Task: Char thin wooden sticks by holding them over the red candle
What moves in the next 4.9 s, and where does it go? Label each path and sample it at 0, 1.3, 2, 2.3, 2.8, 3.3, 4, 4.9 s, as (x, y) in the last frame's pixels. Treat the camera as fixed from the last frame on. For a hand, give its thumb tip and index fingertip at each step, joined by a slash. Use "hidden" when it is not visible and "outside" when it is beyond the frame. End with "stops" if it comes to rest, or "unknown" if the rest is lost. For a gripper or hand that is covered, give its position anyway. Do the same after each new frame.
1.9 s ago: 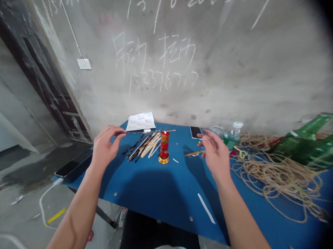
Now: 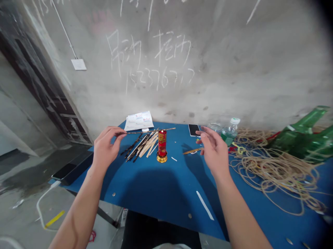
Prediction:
thin partly charred wooden stick: (150, 131) (172, 128) (178, 128) stops
left hand: (125, 135)/(127, 134) (144, 130)/(148, 130) (153, 132)/(157, 132) (153, 131)/(158, 130) (154, 132)/(156, 130) (155, 131)/(154, 129) (149, 131)/(148, 129) (147, 131)/(147, 129)
right hand: (203, 134)/(202, 128) (200, 135)/(199, 128) (183, 130)/(181, 131) (183, 126)/(183, 127) (185, 127)/(185, 129) (185, 126)/(184, 130) (191, 126)/(190, 130) (193, 127)/(191, 130)

